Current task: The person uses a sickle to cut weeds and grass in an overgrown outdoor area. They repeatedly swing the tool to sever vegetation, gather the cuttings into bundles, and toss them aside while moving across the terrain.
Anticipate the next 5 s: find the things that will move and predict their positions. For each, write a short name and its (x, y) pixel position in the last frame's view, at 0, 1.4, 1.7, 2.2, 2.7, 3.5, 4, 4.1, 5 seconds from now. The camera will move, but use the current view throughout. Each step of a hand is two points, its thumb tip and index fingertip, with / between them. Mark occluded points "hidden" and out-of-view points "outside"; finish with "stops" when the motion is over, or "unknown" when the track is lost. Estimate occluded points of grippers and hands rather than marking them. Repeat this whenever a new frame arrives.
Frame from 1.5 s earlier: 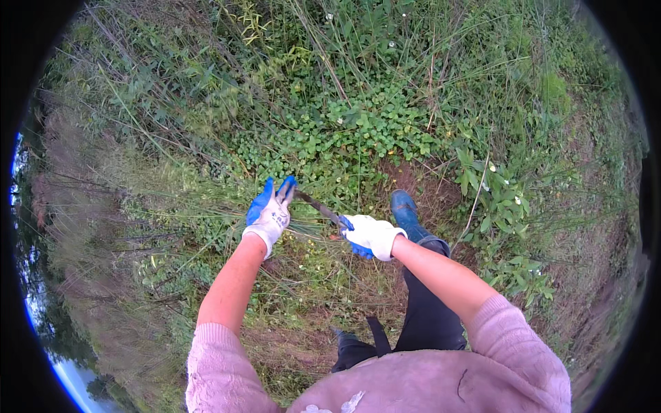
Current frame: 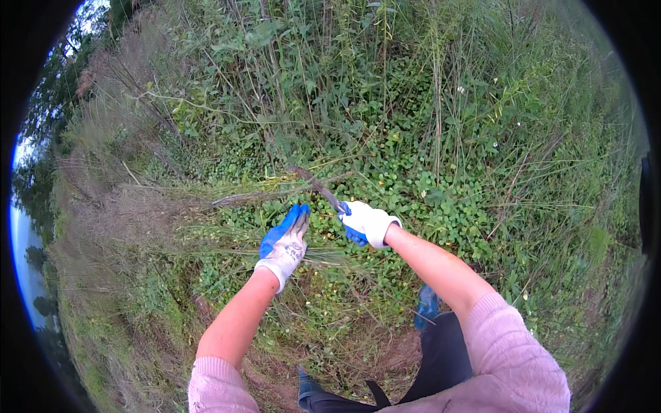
curved metal sickle: (323, 191) (311, 357) (308, 373) (252, 361) (251, 375) (463, 328) (455, 293) (458, 278) (474, 140)
bundle of grass with feathery brown tops: (222, 243) (162, 370) (132, 350) (93, 382) hidden hidden hidden hidden hidden
left hand: (295, 237)/(303, 213) (199, 375)/(190, 366) (212, 405)/(211, 400) (117, 386)/(114, 382) outside (289, 383)/(290, 365) (311, 368)/(310, 347) (308, 368)/(307, 346) (352, 324)/(356, 301)
right hand: (340, 218)/(345, 223) (329, 404)/(322, 395) (318, 391)/(314, 383) (282, 391)/(289, 391) (274, 410)/outside (439, 368)/(439, 363) (439, 332)/(437, 328) (444, 317)/(441, 316) (463, 162)/(465, 163)

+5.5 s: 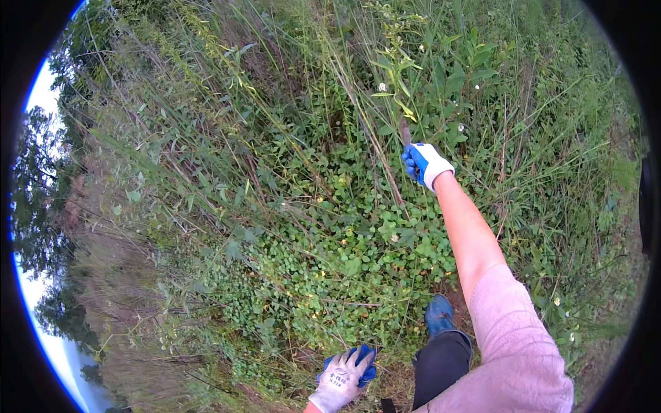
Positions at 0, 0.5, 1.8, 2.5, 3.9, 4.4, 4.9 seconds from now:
curved metal sickle: (405, 132) (385, 197) (488, 345) (263, 248) (292, 323) (246, 327) outside
bundle of long green weed stalks: (367, 124) (338, 160) (229, 208) (201, 244) (188, 348) (214, 368) (222, 390)
left hand: (364, 384)/(372, 350) (349, 187)/(368, 180) (260, 283)/(261, 283) (225, 283)/(249, 265) (233, 379)/(234, 379) (250, 373)/(246, 362) (263, 403)/(263, 403)
right hand: (407, 149)/(408, 153) (399, 218)/(398, 225) (495, 401)/(487, 394) (280, 268)/(285, 272) (316, 357)/(325, 361) (270, 347)/(276, 348) outside

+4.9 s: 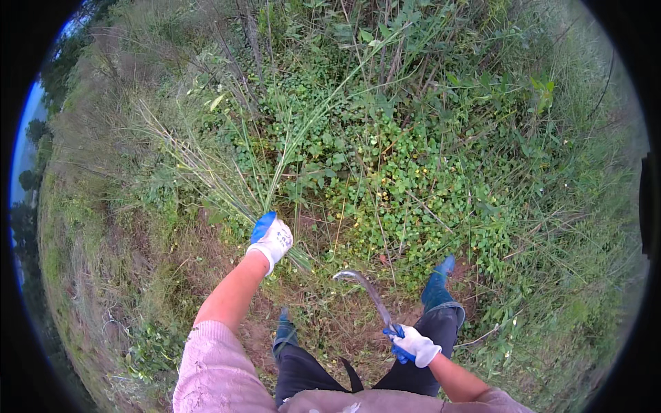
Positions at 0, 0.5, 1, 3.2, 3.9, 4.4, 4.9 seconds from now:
curved metal sickle: (378, 304) (339, 293) (290, 310) (331, 283) (342, 280) (328, 296) (325, 299)
bundle of long green weed stalks: (243, 191) (72, 284) hidden hidden hidden hidden hidden
left hand: (275, 236)/(273, 236) (94, 285)/(84, 274) unknown
right hand: (390, 339)/(386, 336) (357, 333)/(357, 331) (323, 341)/(322, 337) (346, 305)/(352, 304) (357, 307)/(364, 307) (342, 320)/(347, 323) (342, 323)/(344, 325)

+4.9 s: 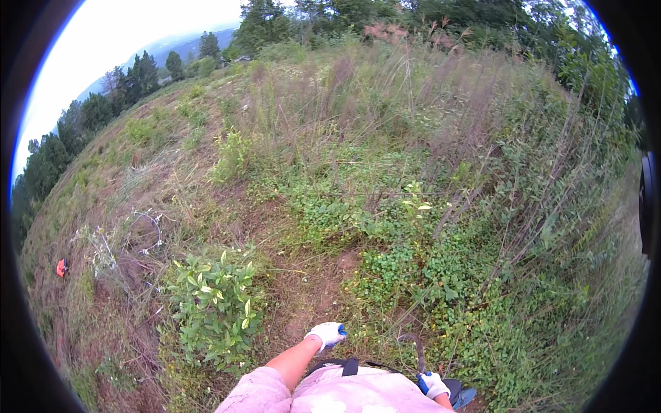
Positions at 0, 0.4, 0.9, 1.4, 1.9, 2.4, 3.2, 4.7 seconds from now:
curved metal sickle: (420, 355) (417, 356) (439, 339) (467, 343) (463, 344) (457, 336) (420, 343) (424, 360)
left hand: (346, 338)/(341, 333) (293, 356)/(285, 356) (325, 351)/(319, 349) (311, 353)/(304, 353) (315, 356)/(309, 355) (312, 358)/(307, 356) (310, 363)/(304, 361) (322, 355)/(317, 351)
right hand: (419, 375)/(415, 379) (416, 375)/(412, 380) (427, 364)/(421, 365) (414, 367)/(417, 360) (421, 359)/(423, 360) (420, 364)/(418, 362) (413, 373)/(415, 371) (421, 393)/(418, 393)

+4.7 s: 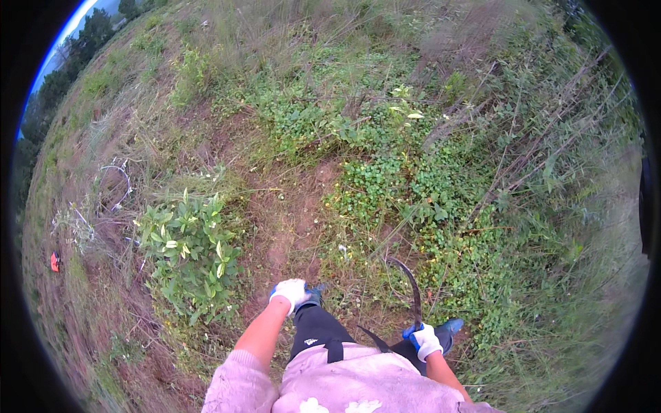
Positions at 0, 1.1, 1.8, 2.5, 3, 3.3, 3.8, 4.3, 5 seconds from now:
curved metal sickle: (416, 297) (461, 305) (451, 384) (409, 406) outside (387, 412) (401, 404) (402, 402) (412, 399)
left hand: (309, 293)/(302, 288) (249, 346)/(243, 346) (360, 267)/(362, 260) (347, 265)/(345, 259) (339, 279)/(336, 271) (351, 272)/(346, 266) (365, 292)/(363, 284) (356, 281)/(354, 273) (360, 280)/(359, 272)
right hand: (412, 335)/(410, 334) (426, 336)/(425, 331) (420, 391)/(419, 387) (380, 407)/(381, 404) (355, 411)/(355, 411) (364, 407)/(364, 407) (378, 401)/(377, 400) (380, 399)/(379, 398) (389, 398)/(388, 396)

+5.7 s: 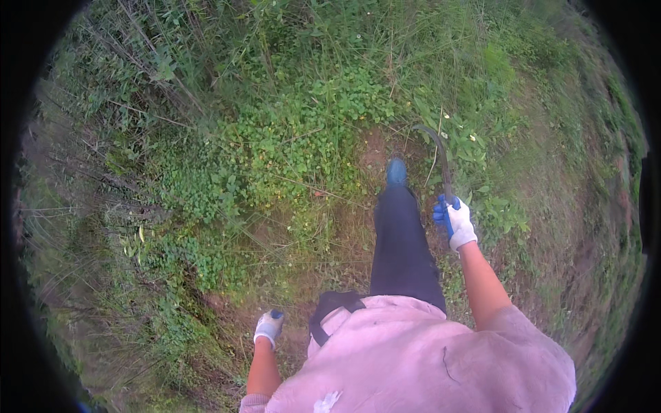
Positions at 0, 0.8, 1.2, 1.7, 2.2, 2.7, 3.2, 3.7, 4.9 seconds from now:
curved metal sickle: (445, 168) (358, 111) (347, 126) (385, 170) (380, 168) (324, 129) (319, 117) (314, 129) (364, 136)
handful of thin green grass: hidden (317, 123) (286, 115) (272, 139) (270, 157) (271, 129) (267, 147) (268, 176) (279, 187)
left hand: (283, 315)/(280, 318) (369, 144)/(366, 123) (316, 136)/(315, 110) (303, 148)/(301, 147) (301, 161)/(300, 160) (302, 138)/(295, 113) (295, 143)/(293, 144) (297, 167)/(295, 166) (321, 193)/(308, 173)
right hand: (444, 200)/(441, 198) (366, 126)/(365, 116) (364, 140)/(360, 131) (409, 177)/(400, 169) (398, 175)/(392, 166) (338, 139)/(333, 132) (336, 128)/(331, 121) (332, 138)/(326, 130) (383, 154)/(376, 141)

